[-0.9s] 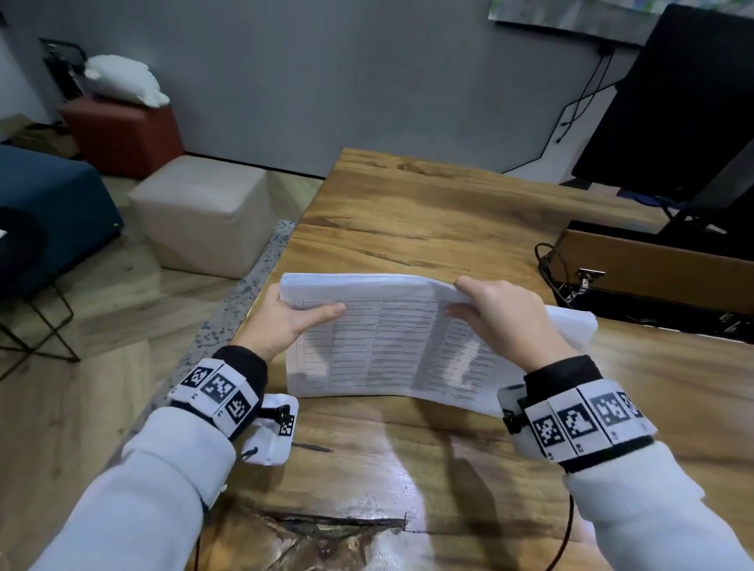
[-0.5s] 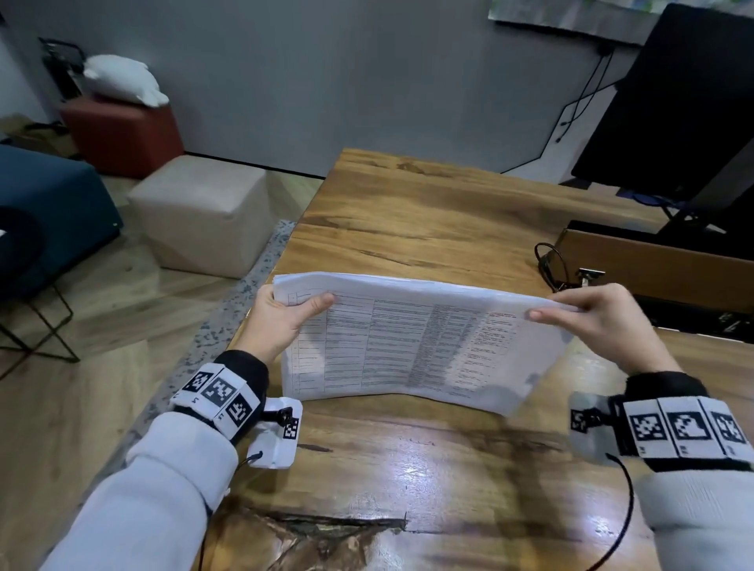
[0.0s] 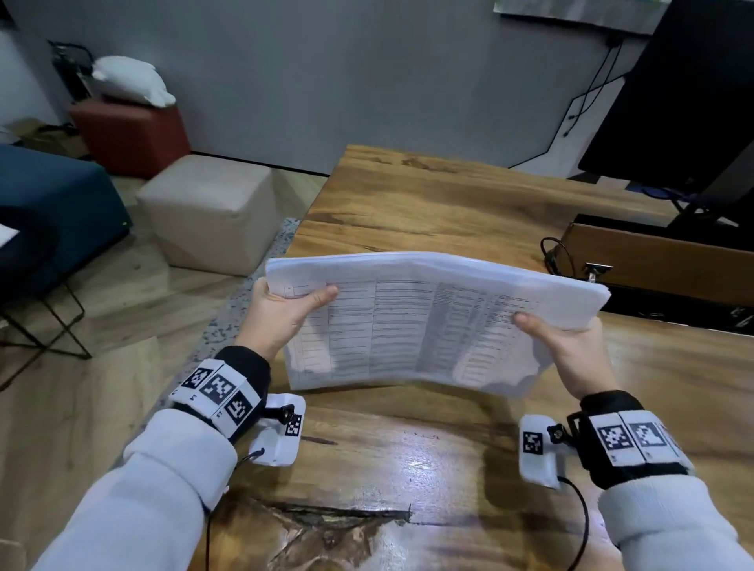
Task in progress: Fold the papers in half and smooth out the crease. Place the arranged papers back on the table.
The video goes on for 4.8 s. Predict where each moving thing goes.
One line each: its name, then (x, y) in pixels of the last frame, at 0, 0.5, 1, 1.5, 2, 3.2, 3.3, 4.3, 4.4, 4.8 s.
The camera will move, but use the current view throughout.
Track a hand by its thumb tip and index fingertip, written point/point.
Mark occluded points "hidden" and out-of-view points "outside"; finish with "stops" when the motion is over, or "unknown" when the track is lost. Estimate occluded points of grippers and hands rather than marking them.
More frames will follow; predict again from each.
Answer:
stack of printed white papers: (424, 324) (424, 324) (423, 328) (418, 332) (423, 313) (402, 253) (388, 251) (436, 279) (436, 283) (438, 288)
left hand: (336, 289)/(328, 277) (340, 319)/(321, 297) (333, 328)/(325, 302) (333, 326)/(330, 299) (322, 294)/(327, 274) (362, 267)/(363, 252) (348, 260)/(349, 254) (385, 219)/(405, 182) (393, 231)/(403, 175) (384, 234)/(407, 182)
right hand: (515, 320)/(524, 300) (499, 345)/(514, 319) (490, 354)/(500, 325) (487, 355)/(493, 327) (498, 349)/(498, 325) (516, 312)/(507, 301) (524, 315)/(512, 297) (514, 241)/(521, 205) (509, 247)/(517, 212) (515, 241)/(521, 208)

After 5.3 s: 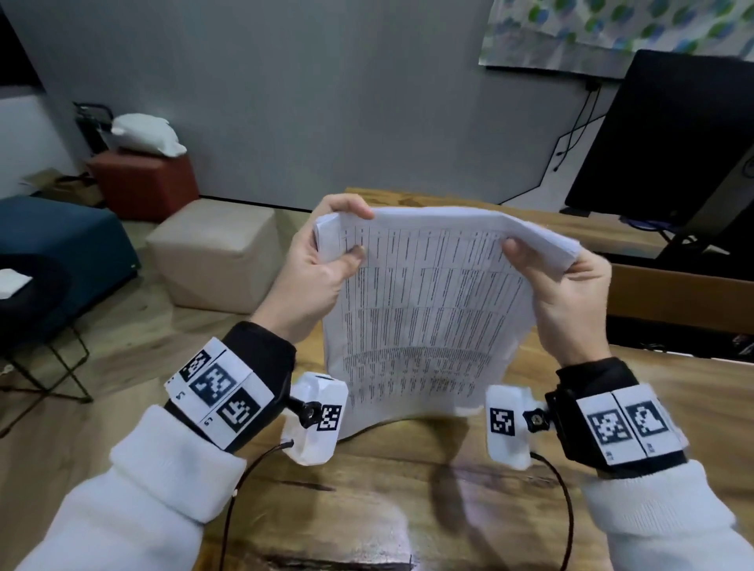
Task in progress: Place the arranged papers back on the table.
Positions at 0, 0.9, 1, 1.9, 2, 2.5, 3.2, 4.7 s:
stack of printed white papers: (426, 316) (422, 326) (421, 325) (421, 296) (423, 316) (434, 337) (414, 324) (413, 330)
left hand: (368, 250)/(370, 223) (372, 365)/(373, 340) (370, 367)/(370, 346) (380, 318)/(376, 311) (382, 321)/(379, 315) (374, 366)/(378, 375) (358, 369)/(362, 375) (353, 394)/(354, 370)
right hand: (504, 251)/(508, 235) (439, 377)/(446, 349) (438, 375)/(443, 352) (466, 371)/(460, 358) (470, 377)/(465, 370) (469, 378)/(469, 376) (445, 358)/(454, 368) (464, 409)/(465, 400)

